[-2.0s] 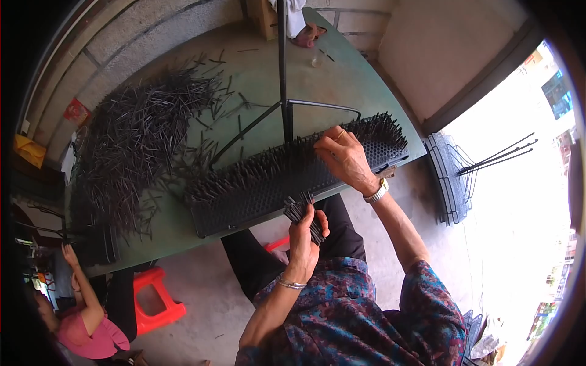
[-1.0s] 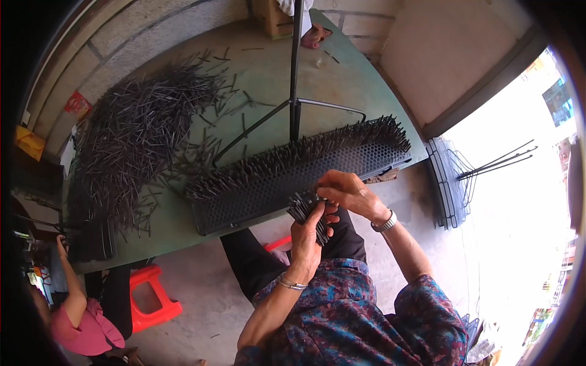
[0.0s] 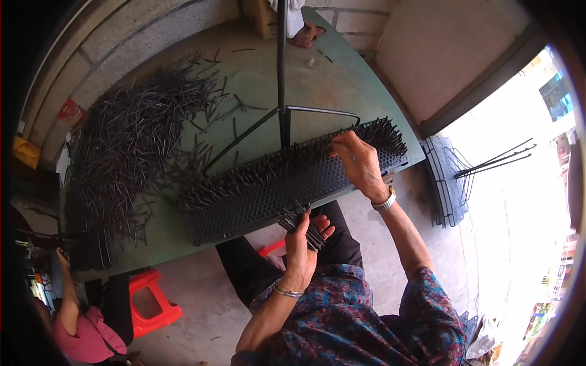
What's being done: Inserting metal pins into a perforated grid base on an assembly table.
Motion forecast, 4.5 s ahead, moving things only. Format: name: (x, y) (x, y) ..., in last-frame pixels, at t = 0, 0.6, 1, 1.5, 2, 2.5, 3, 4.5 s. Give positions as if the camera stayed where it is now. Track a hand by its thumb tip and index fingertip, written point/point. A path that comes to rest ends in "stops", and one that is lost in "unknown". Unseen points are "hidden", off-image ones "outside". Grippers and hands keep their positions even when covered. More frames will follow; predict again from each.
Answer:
bundle of black metal pins: (301, 227) (304, 224) (307, 221) (321, 224) (321, 216) stops
left hand: (304, 215)/(312, 210) (307, 211)/(315, 208) (313, 210)/(320, 207) (333, 211)/(339, 208) (327, 204)/(334, 201) (328, 205)/(333, 201) (328, 205)/(335, 203) (337, 205)/(340, 203)
right hand: (338, 147)/(337, 143) (331, 157)/(329, 150) (329, 152)/(329, 138) (338, 196)/(336, 196) (347, 144)/(346, 138) (346, 143)/(346, 137) (342, 144)/(343, 139) (337, 192)/(335, 192)

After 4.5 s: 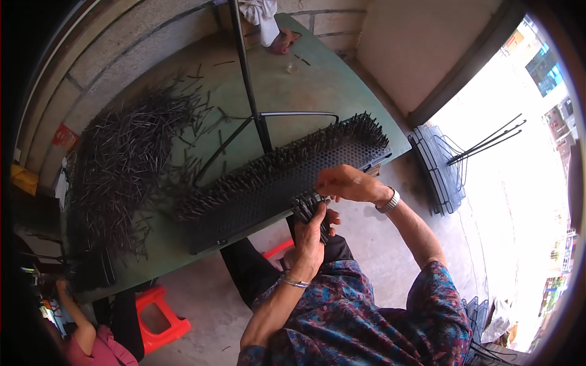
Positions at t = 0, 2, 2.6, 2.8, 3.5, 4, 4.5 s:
bundle of black metal pins: (310, 212) (312, 212) (314, 209) (312, 209) (323, 211) (318, 208) (317, 206)
left hand: (322, 203)/(326, 201) (319, 196)/(325, 196) (323, 199)/(329, 200) (324, 200)/(329, 200) (333, 200)/(341, 205) (322, 193)/(331, 199) (321, 195)/(328, 195)
right hand: (320, 191)/(319, 191) (345, 152)/(344, 149) (339, 142)/(340, 135) (335, 144)/(336, 136) (338, 193)/(336, 193) (382, 143)/(383, 141) (375, 130)/(376, 129)

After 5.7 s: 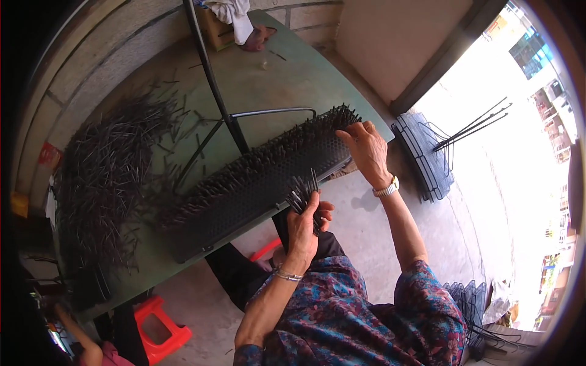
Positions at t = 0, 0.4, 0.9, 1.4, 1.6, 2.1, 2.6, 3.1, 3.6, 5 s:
left hand: (315, 192)/(321, 194) (324, 195)/(327, 195) (325, 198)/(329, 199) (308, 192)/(315, 192) (308, 192)/(315, 192) (307, 195)/(312, 195) (313, 192)/(319, 193) (324, 198)/(329, 202) (302, 194)/(309, 193) (324, 197)/(329, 201)
right hand: (344, 132)/(351, 130) (327, 176)/(324, 177) (332, 173)/(330, 177) (372, 127)/(371, 124) (370, 127)/(370, 124) (362, 127)/(361, 126) (347, 152)/(347, 144) (329, 184)/(326, 183) (377, 130)/(376, 126) (330, 187)/(330, 187)

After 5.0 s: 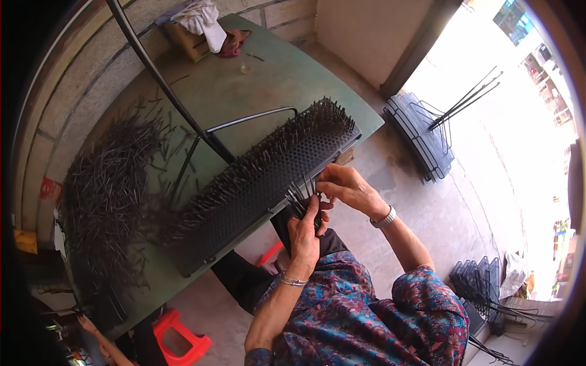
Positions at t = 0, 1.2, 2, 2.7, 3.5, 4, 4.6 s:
bundle of black metal pins: (304, 202) (292, 207) (295, 204) (298, 204) (310, 202) (296, 201) (297, 207)
black metal pin: (313, 187) (357, 123) (351, 126) hidden hidden hidden hidden
left hand: (315, 197)/(321, 199) (295, 198)/(301, 197) (302, 200)/(308, 199) (307, 199)/(313, 197) (319, 201)/(329, 207) (306, 194)/(314, 194) (298, 196)/(306, 194)
right hand: (320, 185)/(321, 184) (369, 119)/(371, 117) (358, 125)/(358, 122) (355, 131)/(358, 122) (327, 177)/(323, 179) (362, 149)/(359, 145) (359, 121)/(358, 118)

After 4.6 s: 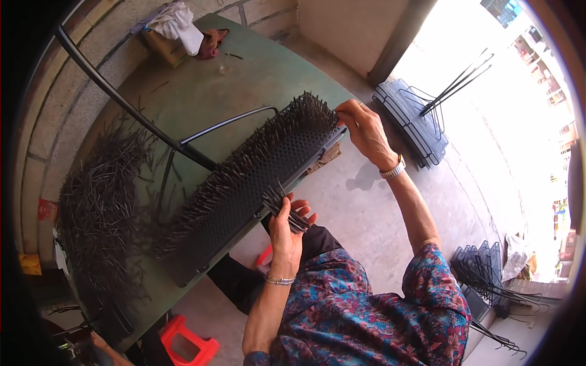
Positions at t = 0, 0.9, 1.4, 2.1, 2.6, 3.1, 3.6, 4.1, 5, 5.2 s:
left hand: (284, 197)/(293, 194) (288, 197)/(297, 196) (292, 196)/(301, 193) (304, 199)/(311, 198) (288, 194)/(298, 188) (288, 196)/(298, 195) (286, 196)/(298, 194) (296, 196)/(304, 192) (285, 196)/(296, 192) (286, 196)/(296, 192)
right hand: (343, 114)/(342, 111) (334, 121)/(333, 117) (334, 126)/(336, 117) (304, 174)/(304, 177) (325, 112)/(325, 110) (322, 111)/(323, 109) (312, 121)/(312, 113) (297, 182)/(296, 178) (331, 111)/(331, 111) (328, 114)/(329, 112)

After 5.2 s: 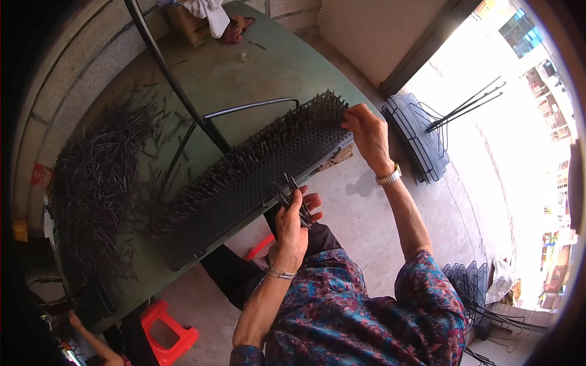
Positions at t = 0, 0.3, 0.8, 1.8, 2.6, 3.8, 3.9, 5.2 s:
left hand: (296, 190)/(305, 188) (297, 190)/(306, 187) (309, 192)/(318, 189) (293, 190)/(302, 187) (303, 193)/(311, 188) (310, 191)/(320, 190) (310, 191)/(322, 190) (300, 189)/(306, 192)
right hand: (348, 116)/(349, 115) (340, 119)/(340, 114) (316, 177)/(312, 178) (361, 117)/(360, 114) (350, 124)/(350, 120) (348, 124)/(349, 116) (348, 124)/(349, 116) (345, 116)/(344, 111)

